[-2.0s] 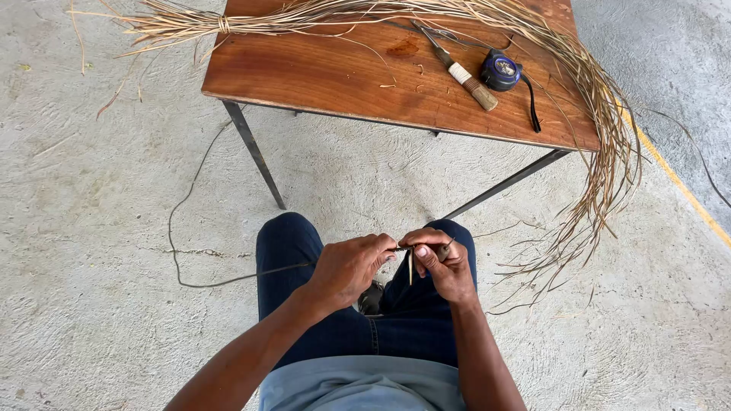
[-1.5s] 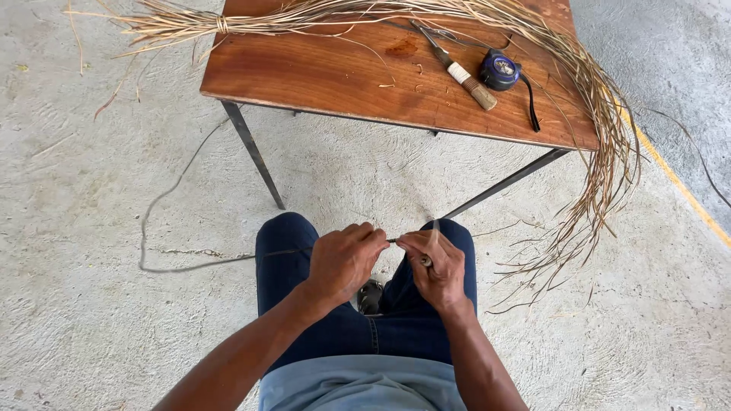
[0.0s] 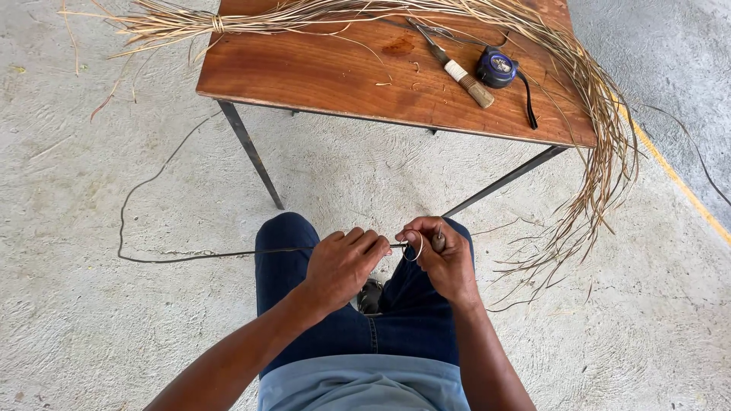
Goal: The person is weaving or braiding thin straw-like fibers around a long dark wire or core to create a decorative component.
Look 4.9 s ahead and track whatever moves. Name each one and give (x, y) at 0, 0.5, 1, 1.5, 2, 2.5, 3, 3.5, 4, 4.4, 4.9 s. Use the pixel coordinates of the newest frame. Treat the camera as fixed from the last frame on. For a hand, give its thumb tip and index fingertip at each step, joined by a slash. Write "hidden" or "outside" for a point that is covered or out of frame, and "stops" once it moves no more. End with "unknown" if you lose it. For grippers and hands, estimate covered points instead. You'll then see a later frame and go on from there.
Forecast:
long dark wire core: (177, 260) (171, 258) (185, 272) (172, 265) (179, 282) (169, 275) (169, 272) (168, 274) (166, 269) (173, 253) (187, 272)
thin straw strand: (419, 247) (409, 237) (397, 233) (396, 242) (402, 233) (411, 232) (409, 237) (406, 236) (401, 230) (397, 238) (387, 226)
small blue-handled knife: (439, 241) (426, 239) (417, 260) (435, 293) (437, 238) (438, 230) (432, 233) (425, 236) (425, 247) (421, 224) (417, 253)
left hand: (386, 255)/(381, 248) (381, 249)/(387, 235) (376, 242)/(393, 223) (379, 234)/(376, 228) (378, 245)/(392, 227) (383, 244)/(384, 237) (383, 248)/(384, 237) (383, 245)/(388, 232) (387, 244)/(388, 238) (380, 248)/(404, 236) (381, 234)/(397, 220)
right hand: (409, 234)/(407, 231) (401, 235)/(396, 240) (394, 241)/(398, 234) (406, 270)/(411, 270) (412, 223)/(403, 212) (410, 220)/(409, 216) (405, 229)/(400, 228) (401, 234)/(396, 232) (403, 235)/(407, 232) (397, 232)/(394, 232) (394, 235)/(397, 230)

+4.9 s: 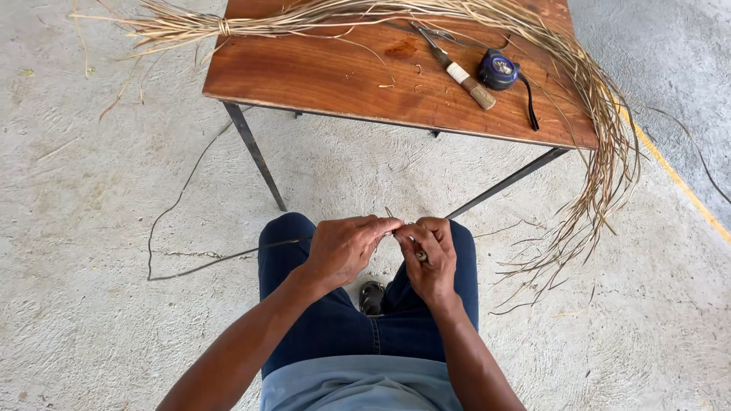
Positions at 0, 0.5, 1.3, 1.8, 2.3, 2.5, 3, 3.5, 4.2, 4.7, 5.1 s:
long dark wire core: (194, 269) (192, 281) (184, 277) (180, 276) (179, 274) (190, 283) (196, 293) (200, 297) (194, 293) (186, 298) (184, 295)
thin straw strand: (392, 227) (392, 238) (414, 235) (412, 242) (414, 240) (407, 247) (399, 231) (391, 246) (400, 242) (406, 239) (409, 244)
small blue-handled knife: (420, 255) (424, 297) (438, 233) (434, 238) (434, 238) (428, 242) (440, 247) (418, 295) (440, 241) (433, 245) (438, 248)
left hand: (385, 235)/(401, 222) (382, 222)/(382, 199) (380, 249)/(388, 237) (380, 252)/(387, 242) (383, 253)/(388, 240) (381, 252)/(389, 234) (380, 243)/(392, 230) (383, 233)/(384, 221) (388, 248)/(388, 241) (387, 253)/(385, 250) (389, 258)/(391, 248)
right hand: (398, 237)/(401, 231) (400, 269)/(400, 265) (411, 226)/(410, 215) (406, 233)/(403, 228) (406, 235)/(401, 231) (403, 242)/(397, 235) (423, 231)/(419, 214) (391, 273)/(394, 267) (413, 228)/(427, 202) (409, 232)/(407, 222) (413, 236)/(409, 230)

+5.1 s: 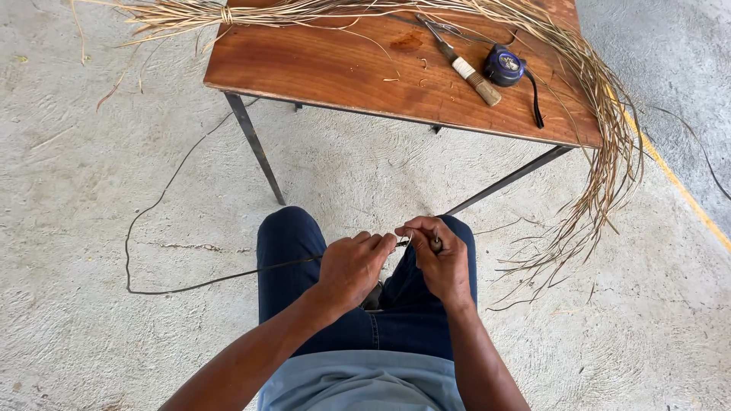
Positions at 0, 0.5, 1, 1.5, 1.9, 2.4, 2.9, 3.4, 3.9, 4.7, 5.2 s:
long dark wire core: (180, 290) (177, 285) (200, 298) (213, 306) (184, 287) (193, 307) (188, 306) (182, 305) (182, 303) (202, 310) (214, 311)
small blue-handled knife: (436, 243) (430, 245) (420, 262) (429, 267) (430, 248) (420, 243) (433, 241) (433, 243) (434, 244) (424, 268) (457, 257)
left hand: (388, 253)/(390, 242) (387, 253)/(390, 240) (392, 242)/(399, 229) (394, 236)/(387, 233) (395, 240)/(392, 236) (387, 246)/(389, 236) (386, 253)/(390, 242) (386, 255)/(390, 243) (388, 256)/(390, 239) (391, 250)/(401, 227) (390, 236)/(388, 230)
right hand: (412, 231)/(407, 225) (403, 241)/(397, 238) (400, 246)/(401, 238) (409, 241)/(410, 238) (407, 236)/(409, 231) (403, 230)/(396, 214) (412, 230)/(408, 222) (409, 234)/(406, 227) (409, 235)/(405, 230) (404, 255)/(405, 245) (430, 239)/(438, 232)

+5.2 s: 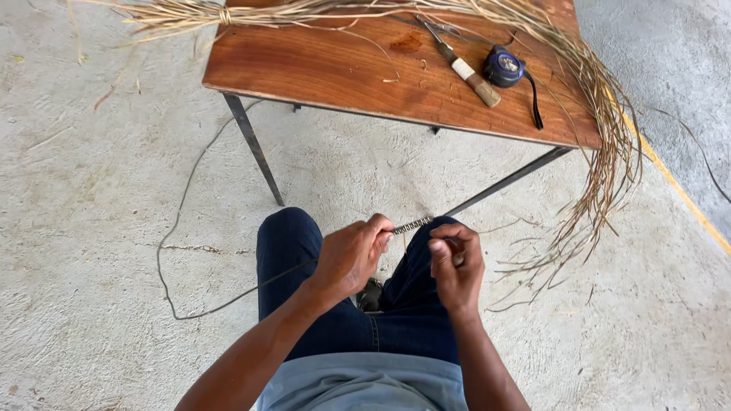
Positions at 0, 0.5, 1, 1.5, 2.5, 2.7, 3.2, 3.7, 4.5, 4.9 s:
long dark wire core: (215, 309) (232, 313) (235, 308) (177, 285) (174, 288) (172, 288) (172, 289) (173, 289) (190, 307) (226, 318)
thin straw strand: (405, 236) (409, 259) (403, 242) (398, 249) (400, 247) (399, 247) (398, 248) (398, 250) (393, 242) (399, 231)
small blue-handled knife: (458, 258) (434, 262) (458, 253) (430, 261) (432, 252) (434, 253) (433, 254) (434, 251) (446, 255) (413, 265)
left hand: (392, 236)/(389, 230) (397, 258)/(382, 259) (387, 244)/(386, 230) (389, 254)/(385, 253) (384, 256)/(383, 251) (387, 258)/(384, 254) (384, 259)/(384, 253) (385, 261)/(386, 254) (386, 249)/(377, 246) (392, 233)/(385, 233)
right hand: (432, 240)/(440, 233) (434, 238)/(427, 239) (441, 232)/(444, 226) (406, 249)/(408, 246) (406, 244)/(401, 237) (407, 245)/(402, 237) (407, 246)/(402, 240) (408, 244)/(402, 242) (424, 246)/(429, 236) (405, 265)/(409, 241)

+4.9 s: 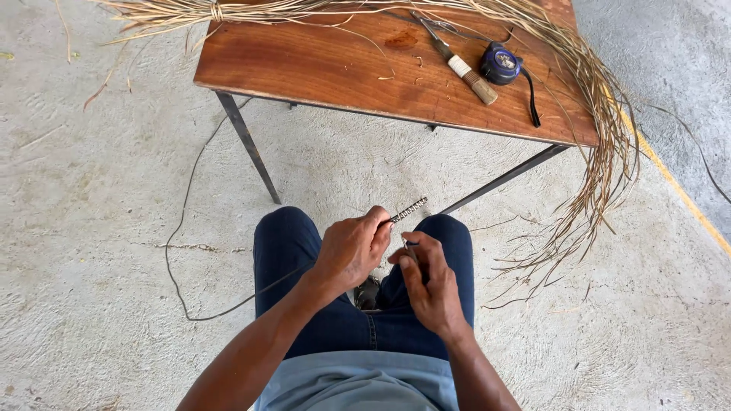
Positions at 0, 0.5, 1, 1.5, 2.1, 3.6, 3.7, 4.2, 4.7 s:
long dark wire core: (226, 313) (227, 316) (209, 314) (203, 300) (186, 288) (163, 271) (165, 271) (165, 272) (168, 278)
thin straw strand: (399, 224) (399, 231) (399, 235) (395, 220) (392, 236) (403, 240) (403, 240) (402, 241) (399, 245)
small blue-handled knife: (413, 258) (412, 254) (410, 255) (420, 259) (414, 255) (438, 246) (437, 246) (434, 247) (428, 252)
left hand: (392, 226)/(384, 226) (391, 228)/(385, 224) (394, 242)/(387, 233) (385, 223)/(381, 222) (385, 238)/(381, 231) (385, 250)/(390, 239) (385, 250)/(389, 240) (384, 251)/(389, 242) (391, 252)/(395, 233)
right hand: (405, 258)/(409, 234) (401, 251)/(402, 232) (402, 251)/(400, 239) (407, 252)/(412, 245) (393, 247)/(398, 237) (409, 240)/(405, 230) stops

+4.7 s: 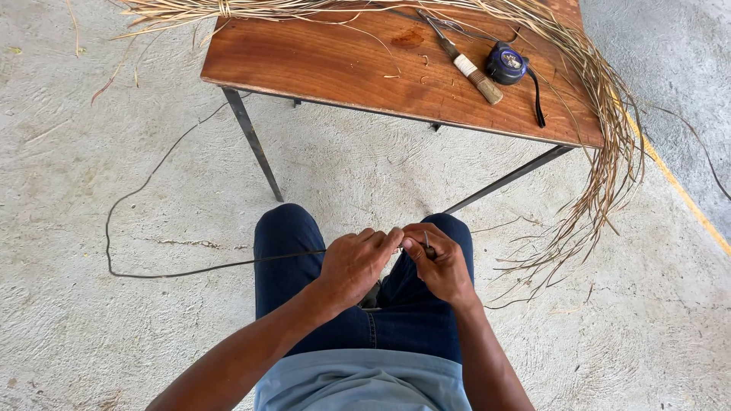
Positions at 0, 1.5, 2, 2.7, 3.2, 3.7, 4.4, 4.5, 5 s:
long dark wire core: (170, 275) (217, 283) (215, 288) (216, 287) (234, 293) (176, 255) (131, 231) (157, 242) (189, 268)
thin straw strand: (401, 244) (406, 242) (402, 228) (399, 231) (374, 219) (391, 239) (391, 242) (391, 243) (385, 255)
small blue-handled knife: (429, 251) (437, 249) (426, 255) (428, 236) (427, 233) (425, 246) (423, 258) (424, 260) (417, 274)
left hand: (393, 251)/(396, 233) (399, 243)/(386, 241) (394, 230)/(391, 221) (399, 234)/(384, 238) (389, 227)/(386, 228) (388, 243)/(382, 241) (391, 247)/(384, 225) (389, 249)/(380, 235) (392, 252)/(383, 250)
right hand: (406, 242)/(399, 238) (442, 224)/(426, 227) (407, 240)/(414, 231) (407, 227)/(408, 215) (399, 227)/(399, 225) (395, 248)/(398, 236) (399, 247)/(400, 241) (401, 249)/(400, 245) (393, 267)/(397, 257)

